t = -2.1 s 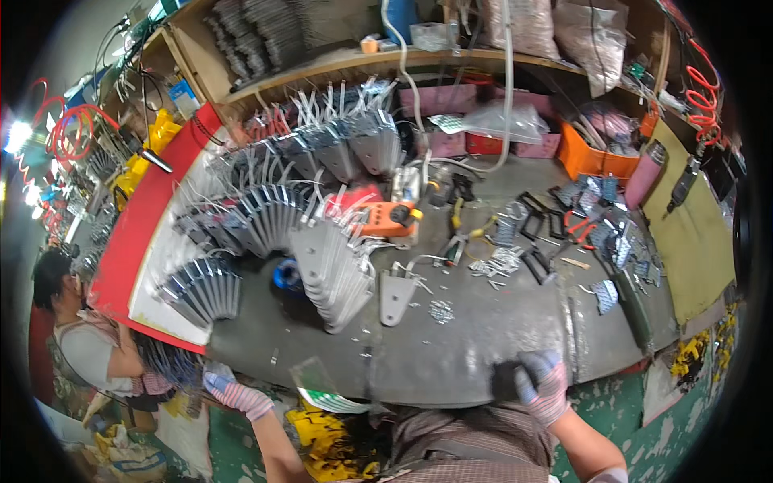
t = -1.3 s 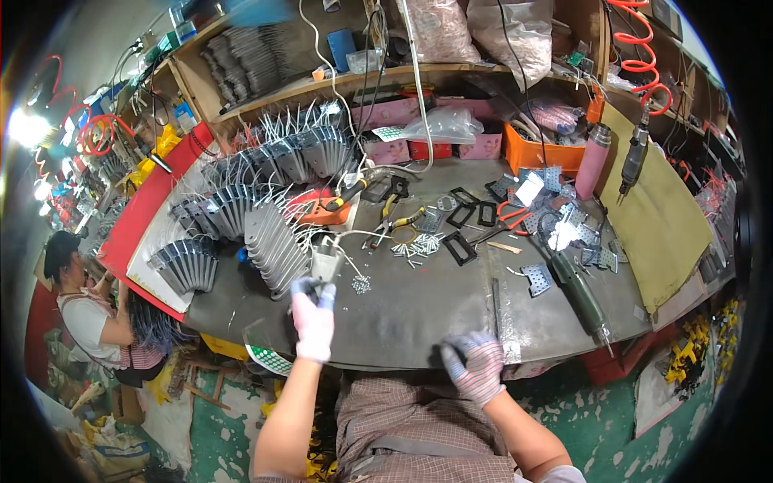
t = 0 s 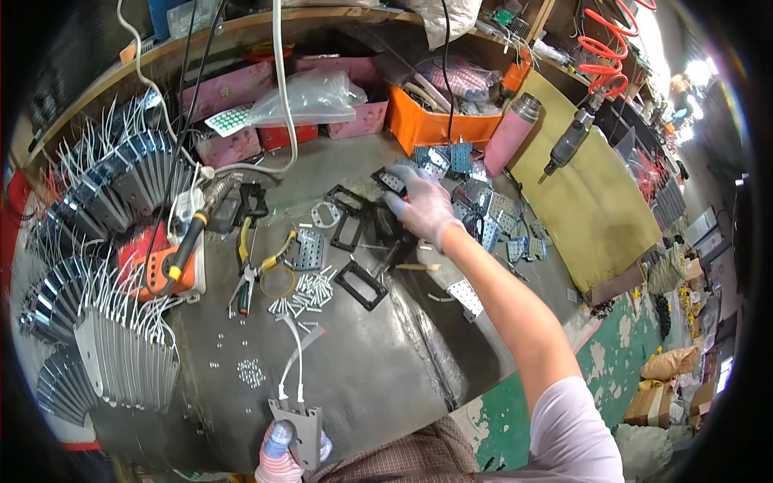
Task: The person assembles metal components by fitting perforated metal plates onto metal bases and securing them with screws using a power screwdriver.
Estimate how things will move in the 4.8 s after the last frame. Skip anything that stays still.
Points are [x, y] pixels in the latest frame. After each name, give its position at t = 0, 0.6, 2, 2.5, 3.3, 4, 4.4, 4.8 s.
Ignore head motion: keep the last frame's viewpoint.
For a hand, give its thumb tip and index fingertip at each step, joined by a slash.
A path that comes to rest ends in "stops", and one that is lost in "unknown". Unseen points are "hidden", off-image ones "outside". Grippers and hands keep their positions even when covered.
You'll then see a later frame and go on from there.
gray metal base with two white wires: [301, 431] [297, 421] [285, 425] [299, 427] [310, 426] [341, 406] [383, 389] [494, 343]
perforated bluish metal plate: hidden [422, 252] [262, 391] [279, 401] [291, 390] [343, 388] [366, 358] [501, 322]
left hand: [275, 420]/[303, 412] [274, 421]/[304, 417] [255, 409]/[276, 395] [277, 422]/[270, 401] [294, 409]/[301, 391] [349, 408]/[339, 390] [362, 395]/[373, 367] [444, 301]/[447, 281]
right hand: [392, 195]/[394, 169] [408, 269]/[410, 243] [320, 315]/[327, 304] [323, 405]/[328, 394] [327, 389]/[322, 374] [345, 419]/[353, 404] [379, 429]/[374, 379] [475, 371]/[500, 337]

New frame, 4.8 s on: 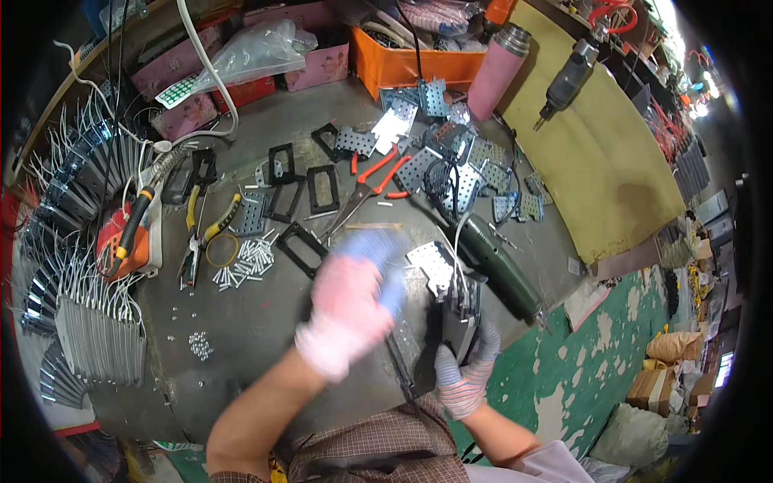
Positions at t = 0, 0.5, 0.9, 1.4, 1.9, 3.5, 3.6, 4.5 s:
gray metal base with two white wires: [460, 324] [450, 326] [419, 357] [336, 402] [316, 406] [309, 415] [309, 416] [331, 404]
perforated bluish metal plate: [473, 296] [446, 305] [420, 313] [318, 370] [295, 384] [300, 394] [300, 394] [331, 375]
perforated bluish metal plate: [355, 141] [331, 173] [261, 389] [301, 389] [283, 393] [294, 397] [294, 397] [316, 381]
green power screwdriver: [496, 268] [496, 268] [496, 268] [496, 268] [496, 268] [427, 359] [427, 359] [439, 351]
left hand: [392, 270]/[397, 245] [303, 186]/[313, 177] [224, 382]/[218, 363] [279, 389]/[268, 388] [273, 386]/[263, 382] [302, 414]/[288, 407] [302, 414]/[288, 407] [211, 364]/[207, 356]
right hand: [439, 355]/[470, 316] [430, 356]/[470, 318] [413, 386]/[443, 334] [348, 431]/[337, 369] [334, 436]/[313, 390] [460, 344]/[436, 311] [460, 345]/[435, 311] [468, 339]/[440, 300]

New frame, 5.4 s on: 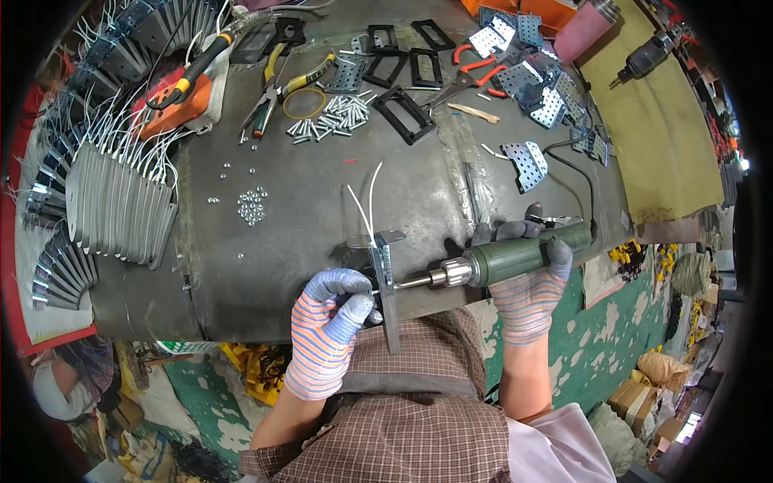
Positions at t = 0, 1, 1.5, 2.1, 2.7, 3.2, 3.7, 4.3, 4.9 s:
gray metal base with two white wires: [388, 302] [380, 296] [373, 294] [381, 280] [389, 266] [389, 266] [382, 269] [380, 268] [376, 264]
perforated bluish metal plate: [385, 263] [378, 272] [367, 265] [392, 317] [408, 307] [405, 307] [394, 312] [391, 311] [387, 308]
perforated bluish metal plate: [377, 267] [370, 273] [353, 271] [381, 319] [400, 310] [396, 310] [385, 315] [382, 314] [380, 312]
green power screwdriver: [519, 256] [527, 265] [512, 247] [536, 260] [530, 263] [528, 263] [527, 265] [526, 267] [532, 264]
left hand: [367, 300]/[360, 284] [379, 307]/[354, 290] [379, 325]/[343, 293] [356, 342]/[367, 328] [257, 235]/[256, 220] [269, 234]/[263, 226] [365, 303]/[362, 291] [368, 302]/[366, 289] [373, 301]/[362, 294]
right hand: [559, 244]/[538, 207] [570, 256]/[552, 206] [550, 239]/[531, 199] [582, 249]/[546, 198] [568, 251]/[540, 211] [570, 249]/[541, 206] [568, 253]/[539, 209] [565, 257]/[549, 220] [563, 261]/[560, 210]

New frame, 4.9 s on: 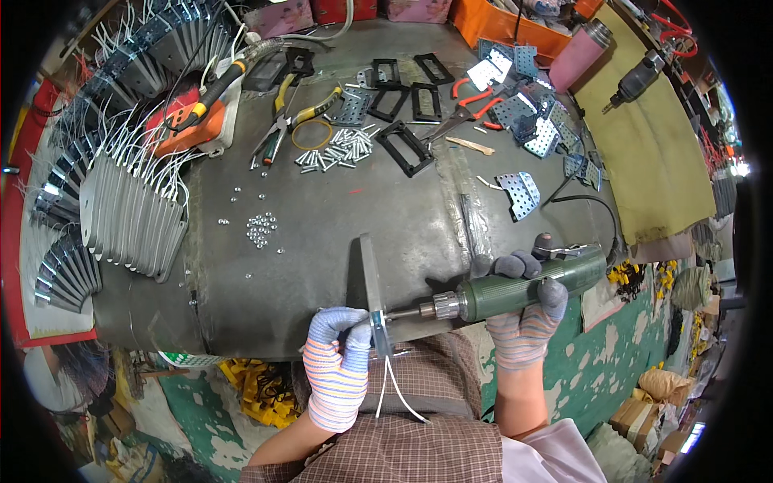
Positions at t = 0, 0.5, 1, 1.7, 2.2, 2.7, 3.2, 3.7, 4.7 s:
gray metal base with two white wires: [373, 291] [435, 341] [338, 303] [51, 324] [54, 326] [54, 326] hidden hidden hidden
perforated bluish metal plate: [376, 334] [423, 318] [351, 289] [40, 324] [41, 325] [41, 325] hidden hidden hidden
green power screwdriver: [519, 290] [592, 221] [567, 194] [565, 203] [563, 210] stops
gray metal base with two white wires: hidden hidden [89, 206] [89, 206] [89, 206] [89, 206] [89, 206] [361, 357] [279, 307]
bunch of perforated metal plates: hidden hidden hidden hidden hidden hidden hidden [523, 45] [498, 66]
left hand: [370, 326]/[360, 319] [359, 318]/[362, 303] [372, 326]/[344, 303] [69, 315]/[56, 326] [87, 314]/[78, 323] [60, 333]/[56, 329] [103, 216]/[79, 213] [356, 353]/[346, 322] [267, 305]/[301, 300]
right hand: [549, 286]/[547, 238] [596, 219]/[593, 198] [558, 214]/[569, 191] [425, 284]/[423, 273] [425, 285]/[419, 278] [428, 288]/[421, 280] [414, 303]/[411, 287] [375, 280]/[346, 287] [492, 73]/[499, 63]

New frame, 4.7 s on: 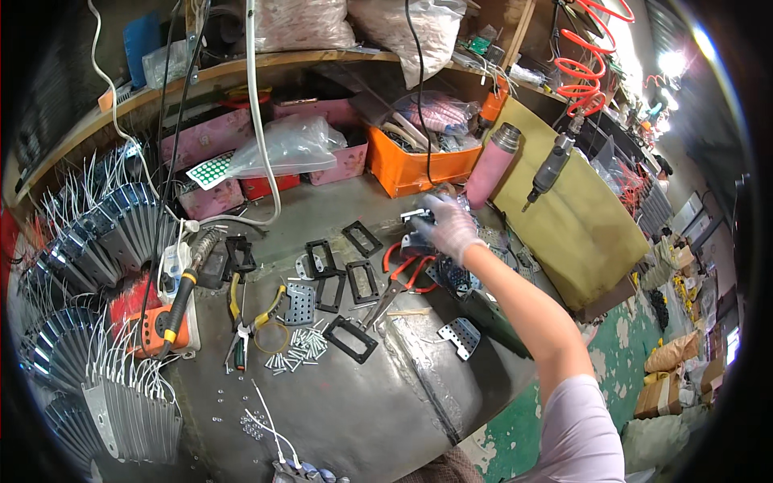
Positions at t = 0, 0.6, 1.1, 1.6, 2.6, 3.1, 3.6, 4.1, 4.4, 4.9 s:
gray metal base with two white wires: [291, 476] outside [316, 482] outside outside [306, 472] [307, 481] [298, 477] [302, 473] [314, 466]
bunch of perforated metal plates: [423, 226] [380, 286] [378, 283] [399, 279] stops
perforated bluish metal plate: hidden hidden [378, 274] [402, 430] [330, 458] [280, 444] [296, 468] [273, 448] [278, 441] [311, 447]
left hand: [279, 475]/[306, 466] [278, 476]/[303, 466] [290, 474]/[304, 458] [305, 480]/[306, 458] [324, 471]/[334, 454] [273, 464]/[285, 446] [299, 479]/[294, 463] [266, 467]/[280, 449] [274, 463]/[282, 448] [322, 463]/[311, 446]
right hand: [418, 225]/[423, 209] [387, 264]/[386, 248] [387, 285]/[387, 275] [424, 428]/[425, 414] [335, 449]/[339, 437] [311, 369]/[309, 361] [329, 458]/[337, 447] [302, 369]/[295, 359] [303, 364]/[296, 355] [325, 475]/[324, 459]

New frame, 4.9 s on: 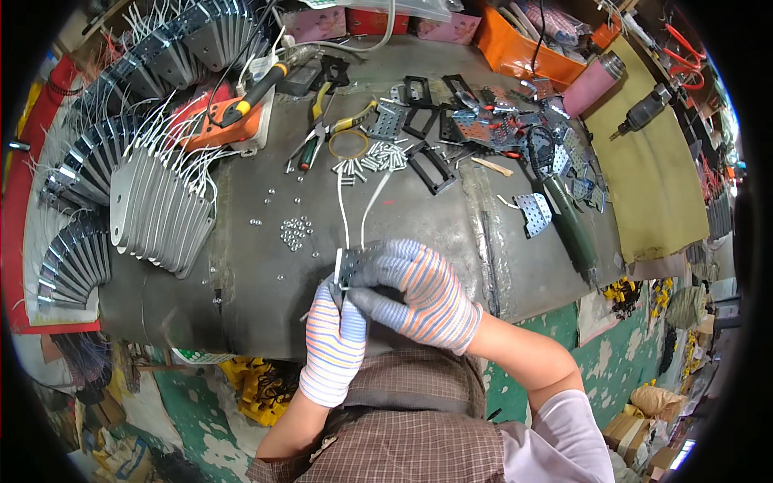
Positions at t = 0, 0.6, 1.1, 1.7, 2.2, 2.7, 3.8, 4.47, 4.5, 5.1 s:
green power screwdriver: [570, 226] [570, 226] [570, 226] [570, 226] [570, 226] [570, 226] [570, 226] [613, 244] [615, 250] [523, 290]
gray metal base with two white wires: [345, 293] [420, 274] [541, 268] [448, 302] [434, 310] [431, 312] [427, 309] [415, 314] [414, 316] [411, 320]
perforated bluish metal plate: [351, 267] [410, 236] [554, 236] [440, 265] [421, 272] [417, 281] [421, 283] [417, 289] [415, 291] [409, 294]
perforated bluish metal plate: hidden hidden [450, 126] [386, 293] [404, 292] [394, 291] [413, 286] [408, 290] [406, 292] [400, 295]
left hand: [355, 295]/[347, 274] [422, 279]/[416, 259] [434, 126]/[433, 104] [369, 293]/[361, 285] [384, 289]/[370, 286] [380, 288]/[361, 291] [415, 316]/[401, 302] [408, 314]/[395, 305] [407, 313]/[394, 305] [402, 317]/[390, 310]
right hand: [359, 300]/[363, 282] [416, 310]/[422, 251] [531, 300]/[565, 257] [456, 333]/[461, 271] [438, 343]/[438, 279] [434, 349]/[435, 292] [419, 347]/[430, 297] [593, 237]/[598, 215] [607, 247]/[602, 221] [554, 280]/[537, 253]

